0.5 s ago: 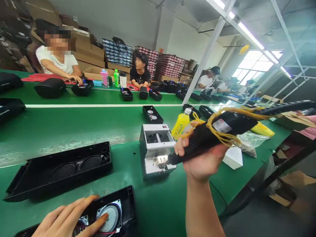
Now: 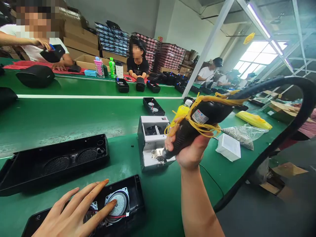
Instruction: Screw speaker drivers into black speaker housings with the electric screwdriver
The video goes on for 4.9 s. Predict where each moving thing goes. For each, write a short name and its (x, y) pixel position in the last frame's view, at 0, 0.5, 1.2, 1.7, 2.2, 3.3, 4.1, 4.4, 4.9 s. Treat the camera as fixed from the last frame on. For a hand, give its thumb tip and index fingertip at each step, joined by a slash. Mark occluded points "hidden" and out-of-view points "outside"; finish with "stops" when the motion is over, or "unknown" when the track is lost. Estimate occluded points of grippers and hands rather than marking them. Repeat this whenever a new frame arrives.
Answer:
black electric screwdriver with yellow cord: (197, 127) (204, 133) (146, 141) (140, 142) (141, 141) (173, 147) (197, 134) (200, 144) (131, 154)
right hand: (212, 130)/(176, 125) (239, 139)/(182, 124) (157, 145)/(131, 153) (143, 146)/(130, 153) (151, 141)/(126, 139) (185, 153)/(149, 143) (217, 139)/(177, 126) (253, 154)/(187, 123) (150, 158)/(114, 150)

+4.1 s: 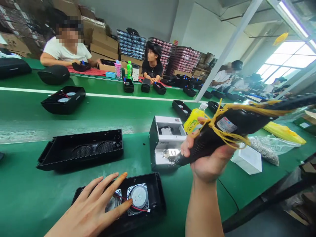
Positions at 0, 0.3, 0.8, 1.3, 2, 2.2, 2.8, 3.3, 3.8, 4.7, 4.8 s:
black electric screwdriver with yellow cord: (217, 135) (222, 143) (155, 145) (139, 146) (126, 154) (130, 156) (186, 147) (218, 135) (229, 143) (129, 143) (129, 142)
left hand: (99, 226)/(131, 202) (95, 233)/(133, 201) (117, 234)/(135, 200) outside/(134, 200) (117, 235)/(133, 201) (117, 235)/(133, 201) (100, 231)/(133, 202) (100, 228)/(131, 202) (95, 209)/(103, 189) (104, 215)/(107, 195) (105, 215)/(108, 196)
right hand: (240, 140)/(195, 127) (284, 156)/(207, 123) (175, 149)/(137, 141) (152, 149)/(126, 139) (133, 163)/(115, 156) (133, 165)/(116, 159) (216, 158)/(163, 140) (249, 142)/(198, 134) (288, 149)/(203, 138) (135, 153)/(115, 156) (135, 149)/(115, 155)

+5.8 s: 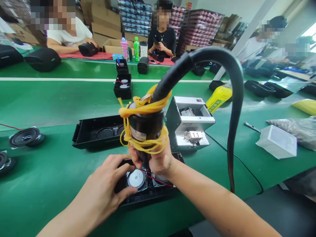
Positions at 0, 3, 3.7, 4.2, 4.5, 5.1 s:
black electric screwdriver with yellow cord: (145, 132) (227, 143) (209, 138) (176, 145) (101, 129) (106, 129)
left hand: (132, 183)/(135, 171) (140, 171)/(140, 175) (142, 172)/(138, 177) (130, 191)/(124, 171) (129, 218)/(129, 186) (126, 201)/(133, 181)
right hand: (158, 144)/(134, 147) (289, 118)/(234, 108) (293, 126)/(200, 111) unknown

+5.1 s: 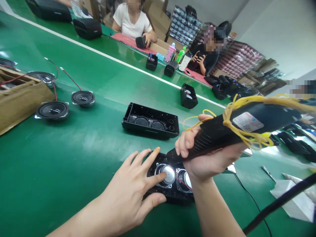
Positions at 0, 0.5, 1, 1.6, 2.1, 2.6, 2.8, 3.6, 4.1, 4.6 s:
black electric screwdriver with yellow cord: (225, 132) (220, 133) (217, 134) (210, 132) (206, 143) (212, 138) outside outside outside outside
left hand: (161, 191)/(168, 175) (167, 184)/(165, 175) (165, 182)/(167, 171) (164, 181)/(168, 170) (164, 181)/(169, 170) (158, 181)/(169, 169) (154, 181)/(166, 169) unknown
right hand: (265, 136)/(200, 122) (261, 139)/(196, 121) (255, 139)/(195, 120) (244, 138)/(189, 122) (228, 151)/(178, 134) (246, 150)/(189, 130) unknown

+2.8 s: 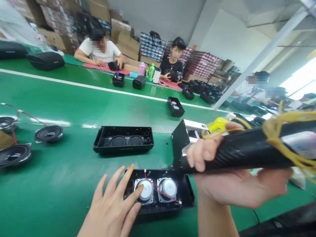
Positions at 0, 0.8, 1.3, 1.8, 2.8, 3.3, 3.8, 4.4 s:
black electric screwdriver with yellow cord: (254, 149) (273, 142) (268, 143) (277, 150) (240, 172) (238, 179) (259, 164) (281, 148)
right hand: (300, 159)/(226, 126) (304, 150)/(251, 134) (297, 150)/(247, 133) (314, 161)/(253, 137) (258, 179)/(221, 161) (238, 180)/(215, 171) unknown

